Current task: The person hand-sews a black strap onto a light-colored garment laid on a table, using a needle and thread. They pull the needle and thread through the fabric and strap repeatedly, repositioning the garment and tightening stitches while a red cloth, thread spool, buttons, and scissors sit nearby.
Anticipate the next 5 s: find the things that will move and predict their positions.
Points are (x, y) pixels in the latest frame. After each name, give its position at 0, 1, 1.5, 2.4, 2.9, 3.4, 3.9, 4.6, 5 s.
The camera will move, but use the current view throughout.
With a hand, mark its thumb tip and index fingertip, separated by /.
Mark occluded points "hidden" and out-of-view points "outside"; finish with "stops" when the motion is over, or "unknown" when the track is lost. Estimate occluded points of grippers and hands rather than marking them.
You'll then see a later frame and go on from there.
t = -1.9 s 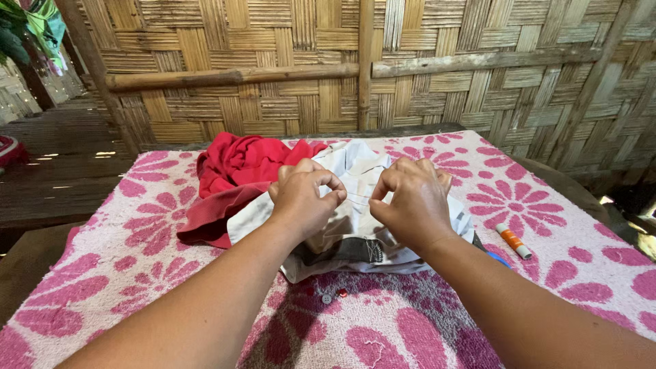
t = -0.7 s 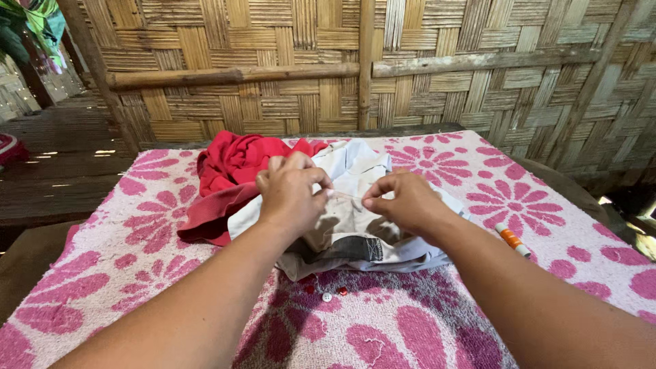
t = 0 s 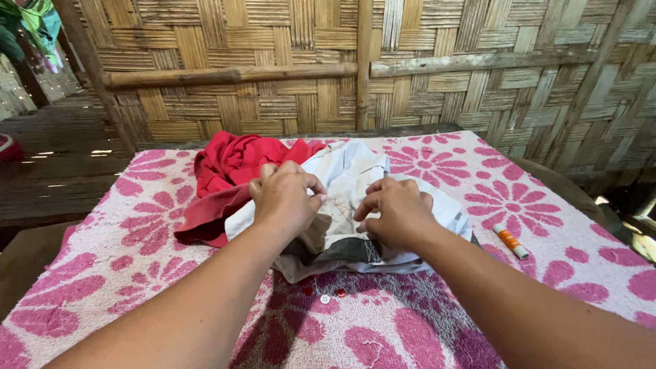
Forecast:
sewing needle with orange thread: (346, 208) (364, 190) (364, 189) (360, 185) (365, 186) (359, 187) (355, 184) (358, 190) (359, 190)
left hand: (323, 201)/(322, 199) (361, 204)/(356, 190) (354, 198)/(350, 198) (357, 198)/(351, 196) (352, 201)/(347, 200) (349, 199)/(346, 198) (355, 195)/(346, 192) (351, 201)/(347, 200) (353, 201)/(349, 201)
right hand: (363, 232)/(359, 222) (368, 202)/(372, 195) (371, 198)/(373, 192) (362, 178)/(360, 187) (381, 179)/(372, 166) (366, 195)/(367, 186) (361, 182)/(359, 191) (361, 203)/(366, 197) (361, 202)/(372, 199)

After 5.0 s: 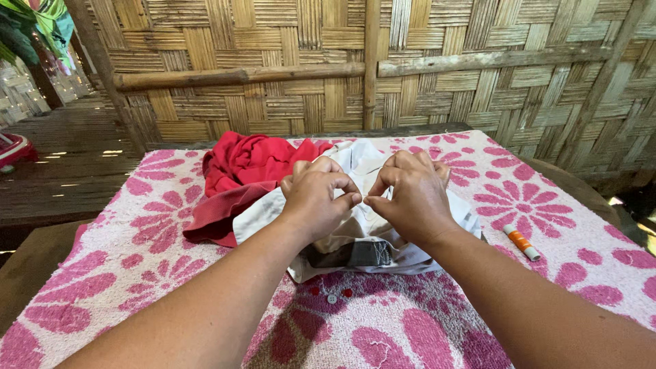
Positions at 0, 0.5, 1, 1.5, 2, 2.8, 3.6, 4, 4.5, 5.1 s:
sewing needle with orange thread: (365, 191) (366, 192) (364, 194) (361, 195) (360, 199) (365, 191) (377, 193) (372, 190) (368, 186) (370, 176)
left hand: (359, 202)/(355, 202) (357, 202)/(352, 200) (350, 197)/(344, 195) (352, 201)/(346, 200) (350, 197)/(343, 196) (355, 197)/(349, 194) (356, 205)/(352, 205) (351, 203)/(347, 201) (362, 204)/(353, 202) (354, 184)/(355, 189)
right hand: (368, 202)/(379, 200) (371, 203)/(380, 200) (374, 205)/(383, 202) (367, 204)/(383, 200) (365, 213)/(377, 208) (373, 201)/(376, 197) (391, 194)/(392, 195) (392, 195)/(391, 192) (372, 192)/(375, 187) (381, 184)/(378, 180)

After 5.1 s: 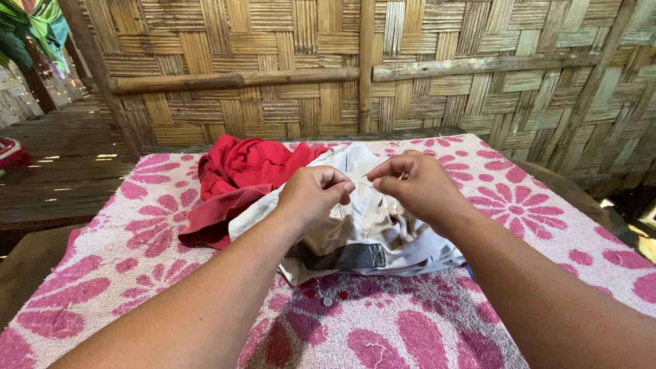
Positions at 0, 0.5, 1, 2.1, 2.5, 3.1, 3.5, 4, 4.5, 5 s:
sewing needle with orange thread: (364, 179) (359, 189) (366, 184) (365, 191) (364, 191) (360, 188) (364, 185) (361, 186) (352, 193) (356, 188)
left hand: (348, 187)/(349, 192) (349, 186)/(347, 186) (367, 199)/(362, 199) (356, 198)/(354, 197) (352, 194)/(349, 195) (345, 186)/(341, 189) (347, 185)/(344, 188) (344, 187)/(340, 190) (337, 189)/(333, 192) (343, 185)/(340, 189)
right hand: (375, 187)/(372, 183) (365, 197)/(366, 200) (375, 190)/(374, 187) (375, 201)/(382, 201) (377, 201)/(383, 201) (368, 200)/(384, 197) (378, 194)/(388, 194) (375, 196)/(386, 183) (362, 207)/(361, 193) (374, 196)/(361, 180)

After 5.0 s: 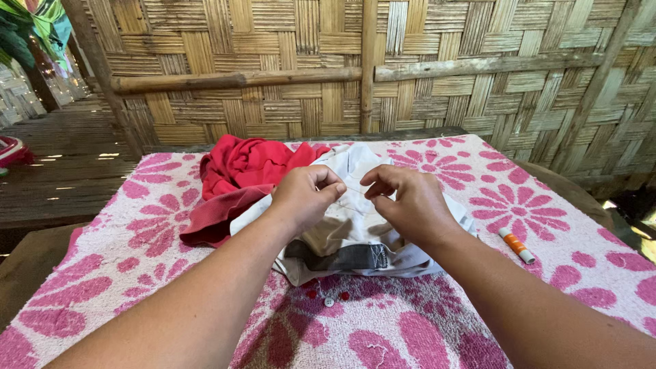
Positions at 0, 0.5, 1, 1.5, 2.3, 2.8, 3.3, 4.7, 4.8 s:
sewing needle with orange thread: (359, 189) (368, 182) (366, 187) (362, 190) (372, 199) (422, 198) (427, 197) (367, 179) (364, 179)
left hand: (345, 186)/(343, 190) (361, 205)/(359, 204) (354, 200)/(351, 202) (348, 206)/(345, 205) (315, 193)/(313, 196) (312, 187)/(312, 190) (329, 154)/(331, 156) (367, 181)/(361, 189) (359, 176)/(358, 185)
right hand: (377, 197)/(364, 182) (385, 191)/(383, 173) (384, 194)/(378, 182) (377, 193)/(374, 188) (398, 197)/(392, 191) (451, 191)/(446, 183) (446, 199)/(444, 194) (368, 179)/(371, 165) (369, 180)/(364, 158)

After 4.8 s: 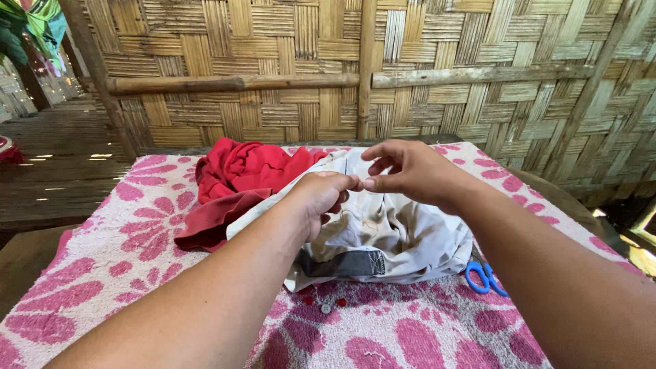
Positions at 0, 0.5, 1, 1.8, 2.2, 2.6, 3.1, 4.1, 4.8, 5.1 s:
sewing needle with orange thread: (363, 186) (365, 179) (436, 152) (345, 173) (404, 162) (416, 190) (424, 193) (340, 197) (430, 179) (430, 163)
left hand: (358, 182)/(357, 191) (360, 178)/(362, 190) (311, 204)/(305, 210) (337, 184)/(333, 190) (321, 188)/(316, 192) (301, 195)/(296, 200) (290, 199)/(284, 203) (306, 191)/(300, 191) (347, 200)/(342, 199) (331, 207)/(326, 206)
right hand: (368, 186)/(364, 164) (368, 165)/(371, 168) (441, 153)/(442, 158) (344, 181)/(344, 184) (409, 160)/(408, 162) (442, 168)/(442, 170) (457, 170)/(461, 174) (353, 201)/(354, 201) (461, 138)/(454, 142) (442, 151)/(441, 151)

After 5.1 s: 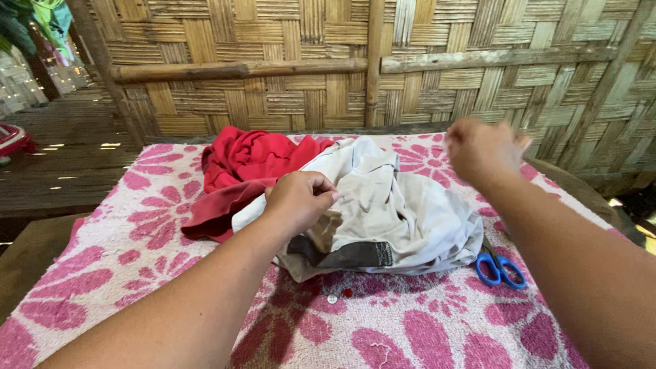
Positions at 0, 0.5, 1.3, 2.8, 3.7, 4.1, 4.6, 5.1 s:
sewing needle with orange thread: (441, 152) (393, 168) (439, 195) (437, 188) (438, 191) stops
light-colored garment with black strap: (367, 209) (340, 214) (354, 202) (350, 200) (351, 205) (356, 206) stops
left hand: (337, 197)/(332, 196) (317, 243)/(311, 226) (306, 200)/(301, 202) (318, 233)/(313, 198) (323, 259)/(309, 207) (324, 271)/(324, 211) (329, 302)/(332, 288) (330, 307)/(329, 297)
right hand: (453, 139)/(452, 138) (398, 172)/(396, 168) (346, 224)/(345, 223) (364, 213)/(366, 213) (346, 220)/(348, 219) stops

